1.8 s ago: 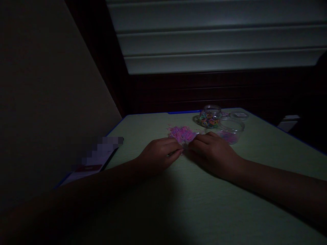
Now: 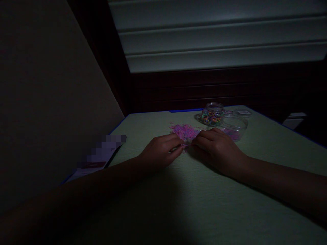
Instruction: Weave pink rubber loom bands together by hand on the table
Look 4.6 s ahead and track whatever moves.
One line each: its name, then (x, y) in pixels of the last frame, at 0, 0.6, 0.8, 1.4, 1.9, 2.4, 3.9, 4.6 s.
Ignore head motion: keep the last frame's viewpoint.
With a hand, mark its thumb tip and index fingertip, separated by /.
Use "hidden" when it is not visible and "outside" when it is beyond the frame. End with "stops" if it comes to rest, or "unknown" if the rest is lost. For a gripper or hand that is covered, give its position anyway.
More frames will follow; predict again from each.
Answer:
single purple loom band: hidden hidden hidden (190, 142) (196, 136) (228, 116) hidden hidden
right hand: (194, 147)/(195, 148) (192, 150)/(190, 140) (194, 146)/(190, 141) (195, 144)/(192, 145) (202, 141)/(200, 140) (233, 114)/(232, 117) (191, 153)/(187, 153) (191, 155)/(188, 154)

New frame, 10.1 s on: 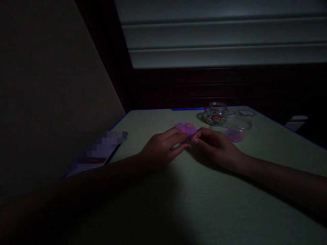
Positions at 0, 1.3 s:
left hand: (187, 147)/(190, 139) (185, 147)/(189, 146)
right hand: (194, 140)/(193, 144) (196, 139)/(188, 133)

